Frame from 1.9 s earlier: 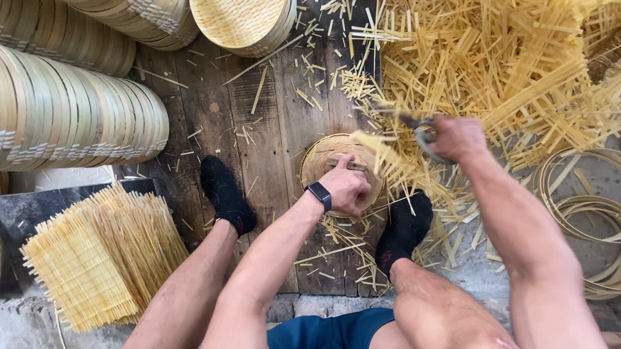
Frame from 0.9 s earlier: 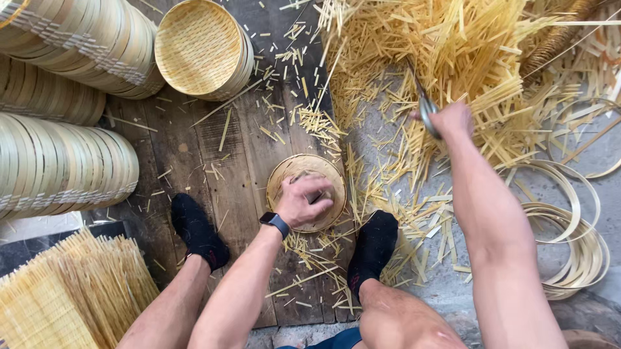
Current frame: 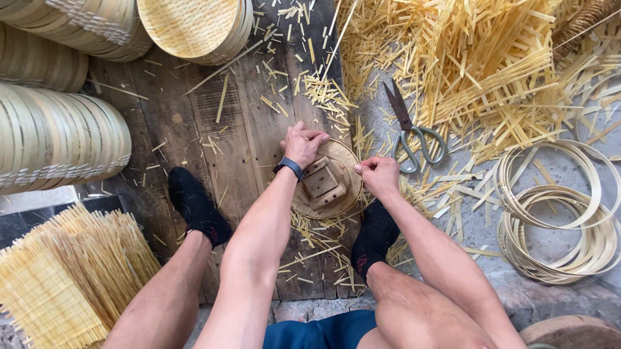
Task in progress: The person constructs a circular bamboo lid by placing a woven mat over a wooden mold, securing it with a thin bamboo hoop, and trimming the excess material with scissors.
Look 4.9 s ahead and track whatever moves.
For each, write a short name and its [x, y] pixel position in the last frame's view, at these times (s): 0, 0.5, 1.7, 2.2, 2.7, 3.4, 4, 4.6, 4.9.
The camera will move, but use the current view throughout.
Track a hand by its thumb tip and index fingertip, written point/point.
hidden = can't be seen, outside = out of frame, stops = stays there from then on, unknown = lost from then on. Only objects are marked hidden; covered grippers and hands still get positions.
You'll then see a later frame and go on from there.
round wooden mold with block base: [323, 179] [322, 185] [317, 175] [319, 192] [343, 185] [380, 193] [371, 193] [365, 194] [335, 176]
round woven bamboo lid: [323, 179] [321, 186] [315, 178] [303, 193] [298, 184] [297, 137] outside outside outside
left hand: [327, 138]/[323, 135] [286, 177]/[281, 174] [313, 209]/[316, 205] [287, 197]/[288, 176] [261, 165]/[276, 170] [291, 182]/[300, 169] [202, 55]/[210, 39] [203, 55]/[210, 39] [178, 122]/[171, 95]
right hand: [357, 167]/[361, 167] [360, 183]/[362, 181] [353, 192]/[353, 194] [311, 218]/[342, 171] [355, 197]/[358, 168] [412, 203]/[394, 184] [400, 201]/[385, 183] [393, 200]/[379, 179] [367, 177]/[350, 168]

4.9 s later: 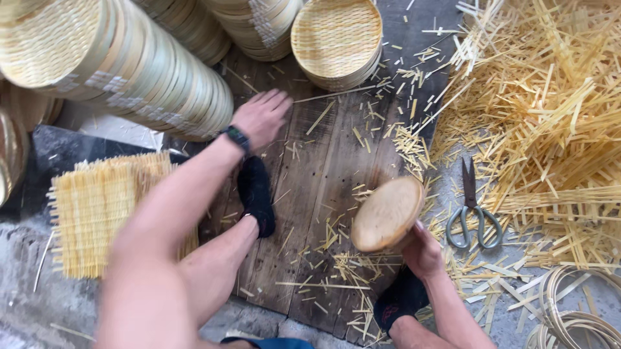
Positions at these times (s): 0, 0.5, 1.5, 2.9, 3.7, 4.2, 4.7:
round wooden mold with block base: [388, 214] [402, 209] [370, 191] hidden hidden hidden hidden
woven bamboo mat: [95, 215] [89, 224] [57, 230] [367, 203] [381, 184] [386, 193] [362, 207]
thin bamboo hoop: [584, 312] [584, 312] [584, 312] [584, 312] [584, 312] outside [583, 339]
left hand: [279, 120]/[285, 98] [138, 239]/[121, 241] [38, 257]/[37, 244] [324, 206]/[318, 203] [363, 242]/[385, 213] [370, 236]/[393, 213] outside
right hand: [420, 225]/[403, 212] [424, 225]/[421, 210] [408, 223]/[396, 227] [405, 221]/[405, 223] [523, 260]/[538, 261] [582, 342]/[587, 344] unknown

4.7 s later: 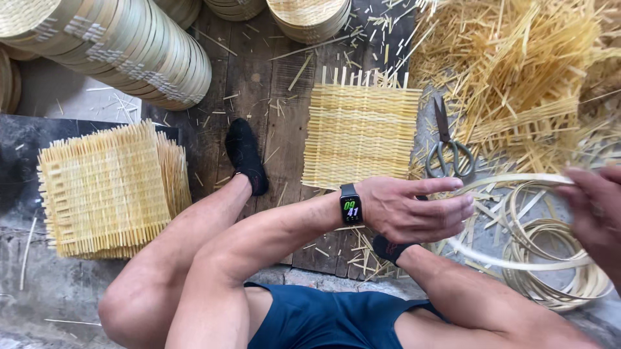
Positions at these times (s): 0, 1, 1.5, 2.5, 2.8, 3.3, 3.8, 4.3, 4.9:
woven bamboo mat: [361, 136] [361, 136] [361, 136] [361, 136] [361, 136] [361, 136] [361, 136] [370, 125] [355, 133]
thin bamboo hoop: [528, 207] [390, 124] [374, 141] [352, 147] [352, 148] [355, 148] [355, 149] [364, 142] [355, 145]
left hand: [431, 227]/[462, 218] [320, 101]/[340, 110] [320, 96]/[319, 115] [312, 144]/[309, 135] [312, 144]/[309, 137] [315, 145]/[310, 140] [314, 145]/[310, 140] [359, 101]/[358, 98] [356, 96]/[353, 103]

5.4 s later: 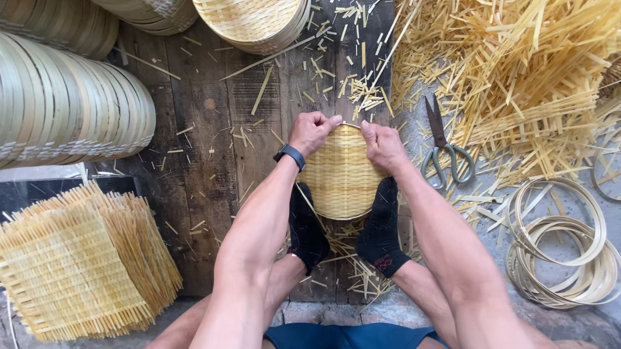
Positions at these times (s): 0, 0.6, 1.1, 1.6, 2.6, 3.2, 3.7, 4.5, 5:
large scissors with grey-green handles: [441, 144] [441, 144] [441, 144] [441, 144] [393, 189] [411, 190] [410, 183] [407, 172] [400, 165]
woven bamboo mat: [343, 172] [345, 177] [347, 174] [351, 183] [346, 173] [344, 175] [347, 181] [353, 190] [358, 193]
thin bamboo hoop: [343, 172] [345, 177] [347, 174] [348, 184] [345, 176] [342, 177] [345, 184] [353, 186] [357, 189]
left hand: [339, 120]/[329, 132] [310, 140]/[306, 140] [323, 137]/[311, 127] [332, 211]/[344, 208] [365, 198]/[357, 150] [347, 195]/[348, 155] [372, 199]/[354, 162] [366, 210]/[379, 178] [363, 214]/[380, 200]
right hand: [363, 123]/[367, 137] [324, 129]/[339, 128] [407, 124]/[413, 124] [454, 189]/[462, 181] [391, 202]/[396, 204] [395, 198]/[398, 200] [409, 201]/[428, 192] [413, 179]/[430, 174] [414, 176]/[429, 170]

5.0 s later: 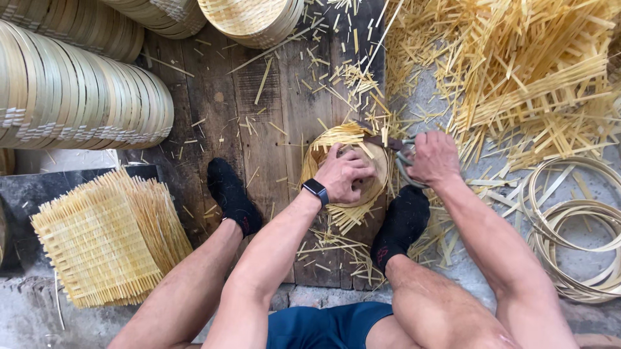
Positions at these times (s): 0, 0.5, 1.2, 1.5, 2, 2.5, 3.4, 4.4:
large scissors with grey-green handles: [398, 146] [402, 146] [405, 151] [405, 147] [408, 158] [408, 159] [417, 158] [470, 118]
woven bamboo offcut strip: hidden hidden [382, 137] [380, 131] [423, 148] [427, 139] [434, 120] [531, 105]
left hand: [355, 193]/[371, 178] [368, 180]/[335, 139] [355, 198]/[368, 148] [373, 170]/[337, 144] [367, 186]/[367, 155] [354, 197]/[370, 175] [354, 195]/[361, 147] [347, 128]/[335, 112]
right hand: [411, 156]/[427, 149] [413, 153]/[430, 147] [414, 158]/[431, 145] [413, 158]/[433, 150] [416, 139]/[426, 148] [415, 143]/[426, 143] [425, 153]/[430, 143] [446, 148]/[490, 135]

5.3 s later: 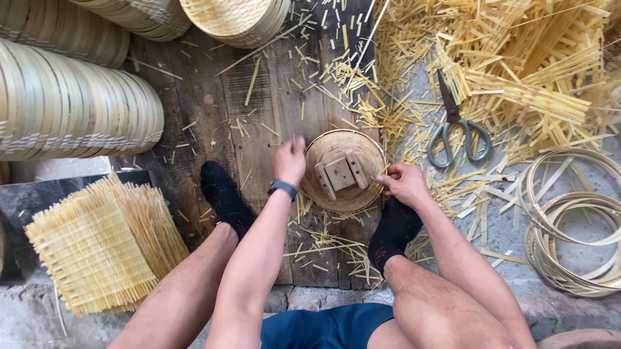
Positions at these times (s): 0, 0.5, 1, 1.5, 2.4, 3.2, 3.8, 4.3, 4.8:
round wooden mold with block base: [343, 171] [344, 171] [340, 159] [351, 178] [428, 158] [445, 165] [439, 157] [354, 154] [336, 141]
woven bamboo mat: [343, 171] [343, 174] [337, 161] [336, 176] [316, 166] [276, 23] outside outside outside
thin bamboo hoop: [343, 171] [343, 174] [337, 161] [336, 176] [316, 166] [276, 23] outside outside outside
left hand: [306, 139]/[304, 140] [304, 165]/[303, 165] [323, 187]/[325, 184] [329, 183]/[321, 161] [283, 136]/[290, 152] [277, 93]/[287, 81] [240, 30]/[249, 18] [315, 143]/[316, 136] [142, 200]/[104, 177]
right hand: [378, 175]/[388, 171] [381, 178]/[383, 176] [373, 177]/[374, 182] [340, 199]/[378, 160] [437, 178]/[440, 148] [443, 180]/[481, 155] [436, 172]/[476, 148] [402, 153]/[374, 148] [365, 163]/[358, 164]

